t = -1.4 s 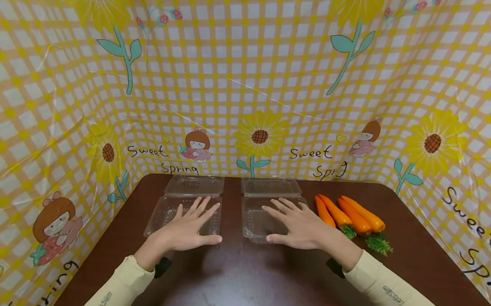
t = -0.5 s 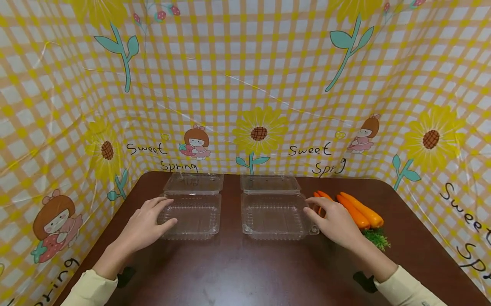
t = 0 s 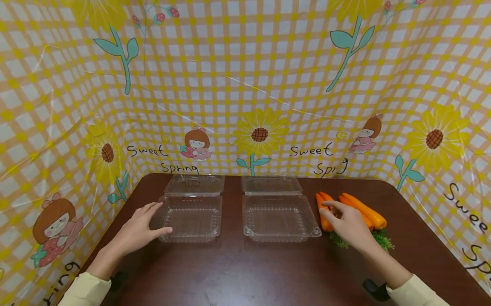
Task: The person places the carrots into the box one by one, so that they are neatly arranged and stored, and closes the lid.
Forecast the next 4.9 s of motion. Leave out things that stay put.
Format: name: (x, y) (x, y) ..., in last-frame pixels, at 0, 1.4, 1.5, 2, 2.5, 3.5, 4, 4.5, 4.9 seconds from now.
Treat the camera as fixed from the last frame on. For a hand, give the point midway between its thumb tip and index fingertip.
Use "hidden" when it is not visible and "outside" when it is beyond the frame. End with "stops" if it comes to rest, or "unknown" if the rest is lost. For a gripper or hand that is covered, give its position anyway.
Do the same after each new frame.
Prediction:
orange carrot with green leaves: (325, 215) (325, 214) (325, 214) (324, 215) (321, 215) (322, 209) (321, 201) (310, 193) (293, 189)
right hand: (331, 204) (340, 221) (339, 222) (341, 229) (343, 228) (342, 223) (339, 211) (330, 200) (315, 195)

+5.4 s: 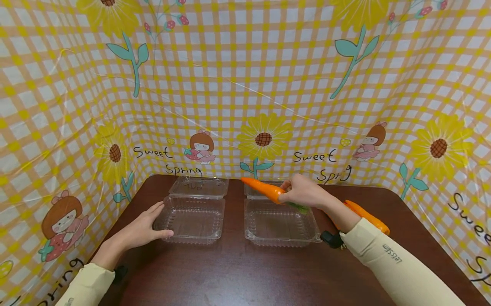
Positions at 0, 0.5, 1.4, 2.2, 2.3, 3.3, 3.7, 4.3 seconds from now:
orange carrot with green leaves: (266, 190) (238, 193) (196, 204) (192, 211) stops
right hand: (291, 196) (265, 197) (223, 203) (222, 209) (222, 210) (228, 202) (244, 200) (279, 197)

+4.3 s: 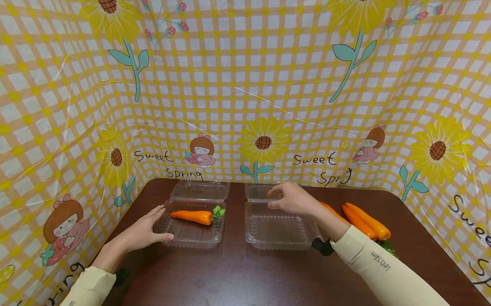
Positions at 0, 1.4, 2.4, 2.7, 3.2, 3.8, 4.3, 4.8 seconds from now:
orange carrot with green leaves: (329, 210) (329, 210) (338, 220) (338, 221) (337, 222) (337, 223) (334, 217) (327, 210)
right hand: (279, 200) (338, 209) (357, 217) (357, 221) (354, 228) (353, 228) (350, 221) (343, 212)

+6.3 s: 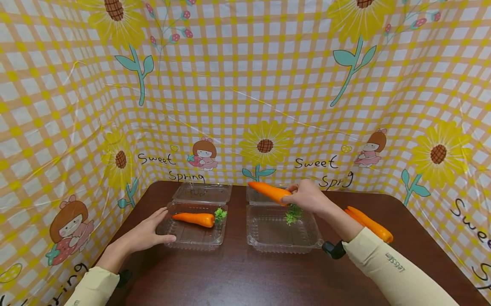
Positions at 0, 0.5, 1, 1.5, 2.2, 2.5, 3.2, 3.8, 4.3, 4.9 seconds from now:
orange carrot with green leaves: (273, 193) (250, 195) (226, 201) (203, 207) (192, 223) (191, 227) stops
right hand: (294, 196) (272, 198) (249, 202) (229, 210) (217, 223) (213, 228) (206, 224) (218, 222) (225, 199) (238, 196)

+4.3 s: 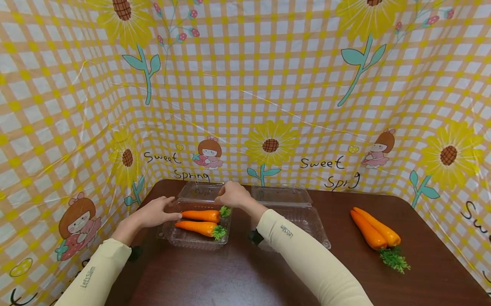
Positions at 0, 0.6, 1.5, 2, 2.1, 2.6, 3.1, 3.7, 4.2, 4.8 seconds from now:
left hand: (194, 205) (195, 195) (198, 199) (195, 192) (193, 190) (188, 185) (182, 195) (180, 211) (176, 226) (177, 234)
right hand: (230, 198) (243, 196) (246, 195) (248, 189) (248, 188) (247, 190) (241, 200) (243, 215) (242, 223) (245, 233)

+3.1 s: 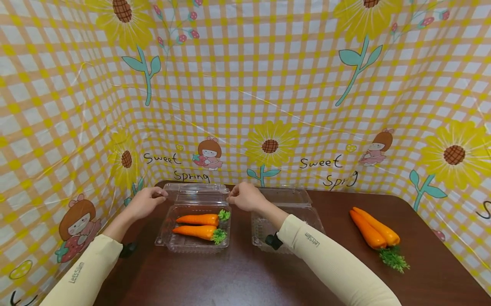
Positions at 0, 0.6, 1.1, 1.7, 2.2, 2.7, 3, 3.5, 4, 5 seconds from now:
clear plastic clamshell box: (197, 224) (196, 224) (196, 224) (197, 222) (196, 216) (197, 216) (196, 214) stops
left hand: (182, 196) (180, 212) (177, 226) (178, 235) (179, 231) (179, 232) (179, 229) (179, 224) (179, 221) (230, 204)
right hand: (241, 200) (243, 215) (243, 223) (245, 233) (244, 228) (242, 232) (238, 230) (236, 229) (237, 227) (285, 201)

